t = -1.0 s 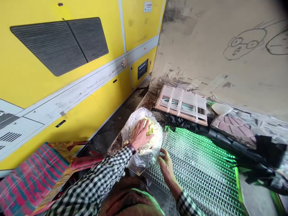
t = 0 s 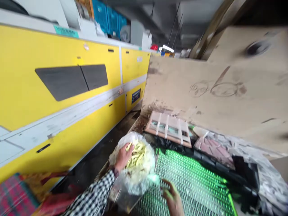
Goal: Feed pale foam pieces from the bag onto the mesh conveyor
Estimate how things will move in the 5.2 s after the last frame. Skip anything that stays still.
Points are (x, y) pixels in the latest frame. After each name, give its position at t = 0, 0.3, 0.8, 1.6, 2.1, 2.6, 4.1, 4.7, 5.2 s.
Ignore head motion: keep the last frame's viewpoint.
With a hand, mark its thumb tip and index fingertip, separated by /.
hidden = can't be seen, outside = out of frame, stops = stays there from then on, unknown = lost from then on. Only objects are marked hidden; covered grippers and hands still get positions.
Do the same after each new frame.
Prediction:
handful of pale foam pieces: hidden hidden (130, 147) (153, 178) (167, 199) (173, 207) (170, 215) outside outside
pale foam piece: hidden hidden hidden (165, 185) (186, 209) (190, 191) hidden hidden hidden
pale foam piece: hidden hidden hidden hidden hidden (188, 212) (190, 166) hidden hidden
pale foam piece: hidden hidden hidden hidden hidden hidden outside (193, 215) (193, 215)
left hand: (135, 147)/(135, 148) (132, 146)/(134, 147) (134, 147)/(135, 149) (163, 180)/(159, 185) (180, 205)/(175, 211) (188, 215)/outside outside outside outside
right hand: (164, 189)/(163, 182) (161, 196)/(162, 188) (166, 194)/(170, 187) (168, 188)/(168, 193) (186, 205)/(187, 215) (188, 214)/outside outside outside outside

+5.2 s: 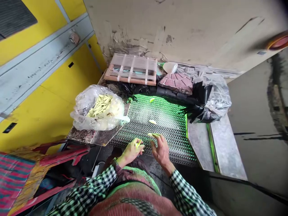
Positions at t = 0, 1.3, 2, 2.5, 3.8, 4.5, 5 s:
handful of pale foam pieces: hidden hidden hidden hidden (93, 103) (89, 102) (112, 114)
pale foam piece: (151, 136) (154, 103) hidden hidden hidden hidden hidden
pale foam piece: hidden hidden (140, 135) (153, 132) hidden hidden hidden
left hand: (145, 145)/(143, 144) (142, 143)/(145, 140) (141, 129)/(145, 132) (132, 134)/(135, 132) (98, 103)/(101, 102) (93, 99)/(94, 103) (115, 112)/(119, 114)
right hand: (151, 140)/(150, 136) (144, 140)/(142, 137) (143, 137)/(142, 138) (157, 136)/(153, 133) (111, 115)/(107, 112) (114, 116)/(111, 114) (118, 110)/(120, 114)

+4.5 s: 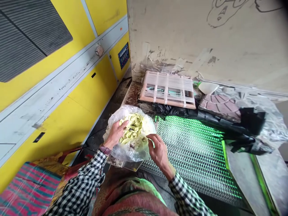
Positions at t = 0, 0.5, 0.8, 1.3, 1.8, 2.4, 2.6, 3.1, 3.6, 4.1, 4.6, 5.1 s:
handful of pale foam pieces: (124, 123) (155, 143) (166, 151) (179, 170) (173, 169) (174, 168) (176, 167) (170, 159) (173, 160) (180, 167) (175, 163) (169, 161)
pale foam piece: hidden hidden (179, 149) (188, 144) (188, 144) (188, 144) hidden hidden hidden hidden hidden hidden
pale foam piece: hidden hidden hidden (197, 173) (203, 140) (203, 140) (203, 140) (203, 140) hidden hidden hidden hidden
pale foam piece: hidden hidden hidden hidden hidden hidden hidden hidden (190, 160) (194, 147) stops
pale foam piece: hidden hidden hidden hidden hidden hidden hidden hidden hidden hidden (182, 164) (189, 157)
left hand: (130, 122)/(128, 124) (162, 144)/(161, 143) (174, 155)/(172, 156) (190, 173)/(179, 173) (181, 167)/(175, 166) (183, 166)/(177, 166) (185, 164)/(178, 163) (177, 155)/(172, 157) (182, 162)/(177, 160) (187, 166)/(183, 167) (183, 163)/(178, 165) (174, 160)/(171, 162)
right hand: (151, 141)/(146, 138) (164, 141)/(161, 142) (180, 149)/(179, 156) (186, 162)/(185, 165) (181, 169)/(179, 173) (184, 169)/(180, 167) (183, 164)/(182, 167) (184, 167)/(181, 164) (194, 164)/(189, 161) (190, 165)/(187, 167) (184, 164)/(183, 165) (196, 168)/(191, 163)

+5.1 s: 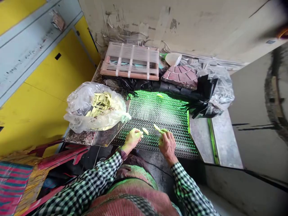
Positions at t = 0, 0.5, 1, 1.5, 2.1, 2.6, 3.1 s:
pale foam piece: (157, 128) (156, 114) (156, 114) (156, 114) hidden hidden hidden
pale foam piece: hidden (155, 131) (157, 121) (157, 121) (157, 121) hidden hidden
left hand: (143, 132)/(141, 135) (142, 131)/(141, 131) (142, 128)/(140, 123) (140, 128)/(140, 125) (142, 132)/(142, 127) (145, 133)/(144, 128) (144, 131)/(143, 127)
right hand: (161, 136)/(158, 132) (158, 134)/(156, 134) (144, 138)/(143, 139) (160, 133)/(156, 132) (146, 140)/(145, 136) (149, 134)/(148, 134) (154, 131)/(152, 130)

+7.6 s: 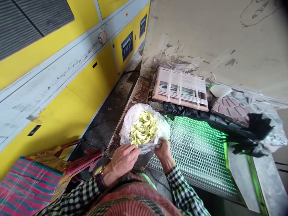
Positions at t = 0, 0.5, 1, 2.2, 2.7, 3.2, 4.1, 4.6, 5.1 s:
handful of pale foam pieces: hidden hidden hidden (138, 120) (140, 119) (148, 125) (133, 121) (140, 123) (174, 149)
pale foam piece: hidden hidden hidden hidden hidden hidden (170, 144) (188, 159) (188, 150)
left hand: (137, 153)/(141, 152) (147, 135)/(149, 122) (146, 129)/(148, 120) (144, 116)/(143, 116) (144, 114)/(144, 114) (153, 119)/(148, 120) (141, 116)/(137, 114) (145, 115)/(141, 114) (183, 148)/(175, 144)
right hand: (157, 136)/(157, 137) (162, 144)/(169, 135) (158, 138)/(158, 132) (175, 141)/(173, 137) (180, 143)/(178, 139) (182, 145)/(178, 141) (174, 144)/(171, 142) (189, 159)/(184, 157) (186, 150)/(183, 151)

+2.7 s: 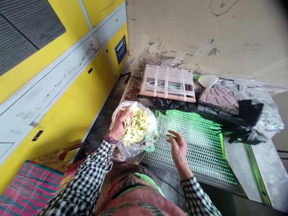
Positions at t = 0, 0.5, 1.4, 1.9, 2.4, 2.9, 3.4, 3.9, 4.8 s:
handful of pale foam pieces: (127, 114) (133, 118) (122, 117) (127, 118) (161, 140) (173, 160) (172, 160) (172, 159) (177, 166)
pale foam piece: hidden hidden (159, 137) (182, 151) (182, 142) (188, 143) (186, 142) (188, 130) (188, 130)
pale foam piece: hidden hidden hidden hidden hidden hidden hidden (185, 156) (191, 137)
left hand: (129, 109)/(131, 109) (136, 112)/(134, 115) (128, 112)/(126, 111) (130, 109)/(128, 110) (168, 138)/(163, 135) (184, 159)/(177, 157) (181, 158)/(174, 157) (184, 156)/(177, 156) (185, 167)/(181, 167)
right hand: (170, 135)/(169, 131) (171, 137)/(169, 134) (164, 136)/(162, 135) (183, 151)/(179, 150) (180, 143)/(178, 144) (189, 150)/(185, 146) (185, 139)/(184, 142) (187, 150)/(184, 154) (186, 161)/(185, 162)

